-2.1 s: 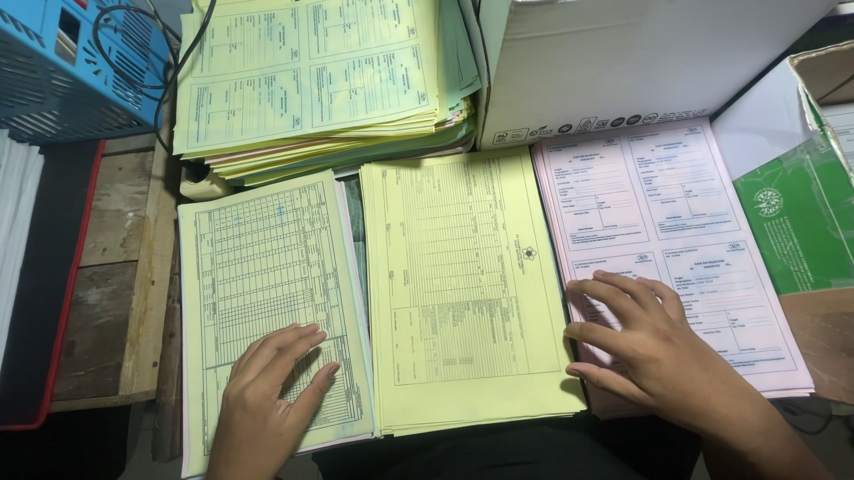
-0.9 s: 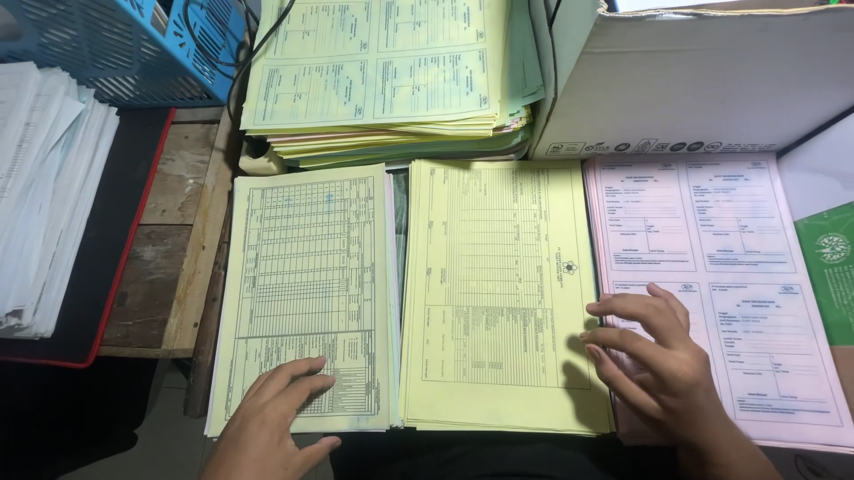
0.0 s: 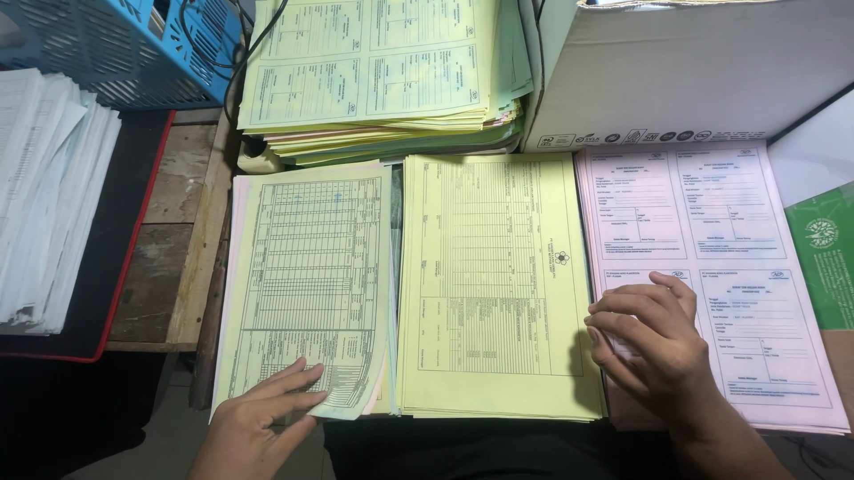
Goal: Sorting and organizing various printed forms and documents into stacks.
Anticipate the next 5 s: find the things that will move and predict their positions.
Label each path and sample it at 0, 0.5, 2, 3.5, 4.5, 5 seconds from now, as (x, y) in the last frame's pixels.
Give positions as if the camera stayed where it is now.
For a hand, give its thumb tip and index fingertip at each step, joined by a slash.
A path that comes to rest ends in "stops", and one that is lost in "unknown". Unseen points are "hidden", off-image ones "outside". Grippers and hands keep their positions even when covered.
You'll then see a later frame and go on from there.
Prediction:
yellow form with printed grid: (312, 291) (306, 285) (498, 289) (529, 296) stops
pink printed form: hidden (358, 390) (358, 390) (307, 287) (464, 305) (691, 278)
left hand: (312, 420)/(326, 388) (302, 411)/(323, 399) (484, 399)/(495, 384) (295, 399)/(301, 383) (525, 438)/(537, 433) (434, 374)/(430, 354)
right hand: (590, 329)/(594, 330) (586, 325)/(592, 324) (595, 396)/(566, 369) (562, 459)/(527, 404) (565, 422)/(559, 423) (835, 413)/(821, 392)

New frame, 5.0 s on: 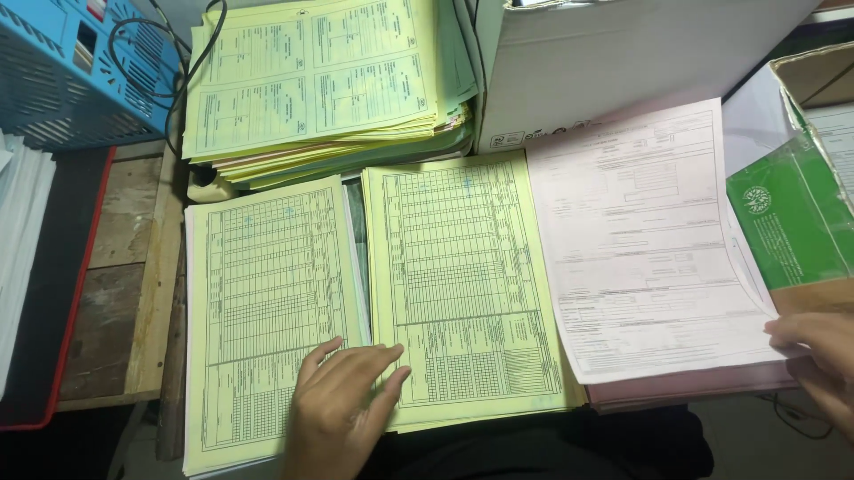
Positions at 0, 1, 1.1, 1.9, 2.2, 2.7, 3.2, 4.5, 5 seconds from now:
yellow form with printed grid: (275, 320) (275, 320) (275, 320) (279, 295) (393, 297) (467, 281) stops
pink printed form: hidden hidden hidden (253, 321) (253, 321) (253, 321) (253, 321) (452, 301) (635, 288)
left hand: (406, 376)/(400, 357) (306, 454)/(297, 385) (293, 458)/(298, 404) (257, 389)/(267, 371) (453, 422)/(462, 417) (428, 407)/(439, 386) (376, 430)/(352, 354) (504, 465)/(506, 415) (324, 375)/(311, 335)
right hand: (791, 360)/(775, 342) (664, 328)/(645, 298) (664, 330)/(638, 298) (646, 340)/(610, 303) (530, 407)/(508, 395) (555, 383)/(533, 369) (525, 422)/(518, 362) (546, 385)/(548, 388) (765, 359)/(766, 334)

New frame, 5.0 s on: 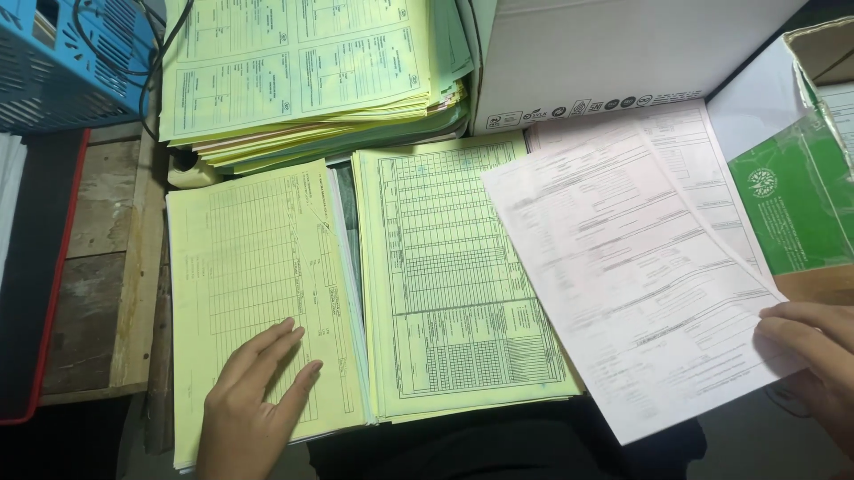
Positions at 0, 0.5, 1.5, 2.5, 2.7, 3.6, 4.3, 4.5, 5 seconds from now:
pink printed form: (634, 277) (648, 251) (636, 246) (637, 241) (637, 241) (635, 241) stops
left hand: (316, 371)/(301, 330) (315, 370)/(302, 330) (315, 362)/(303, 329) (574, 384)/(557, 317) (609, 377)/(566, 290) (626, 368)/(558, 287) (623, 368)/(555, 283) stops
right hand: (763, 348)/(764, 323) (777, 342)/(769, 335) (700, 313)/(728, 245) (704, 285)/(726, 234) (699, 268)/(733, 223) (677, 247)/(718, 219) (679, 230)/(722, 218) (670, 235)/(713, 216) (677, 253)/(717, 204)

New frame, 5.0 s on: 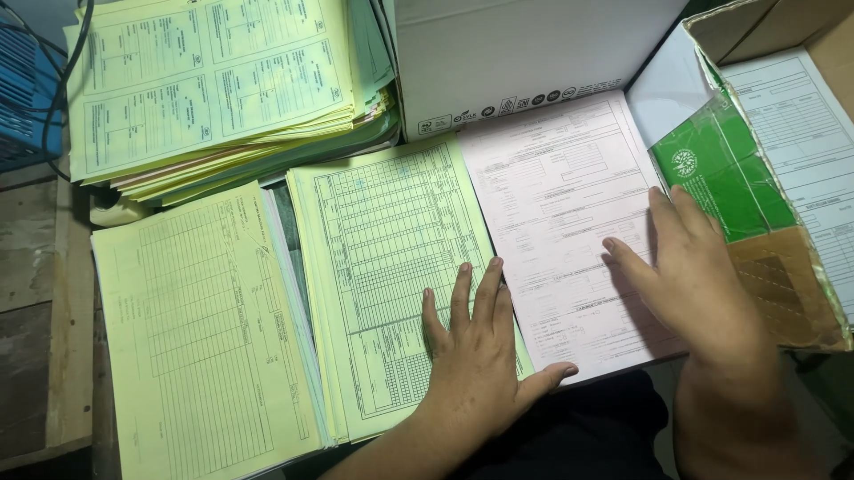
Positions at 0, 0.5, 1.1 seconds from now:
left hand: (574, 366)/(500, 281) (562, 374)/(509, 297) (550, 411)/(533, 324)
right hand: (610, 244)/(644, 192) (601, 296)/(590, 253) (603, 295)/(588, 240)

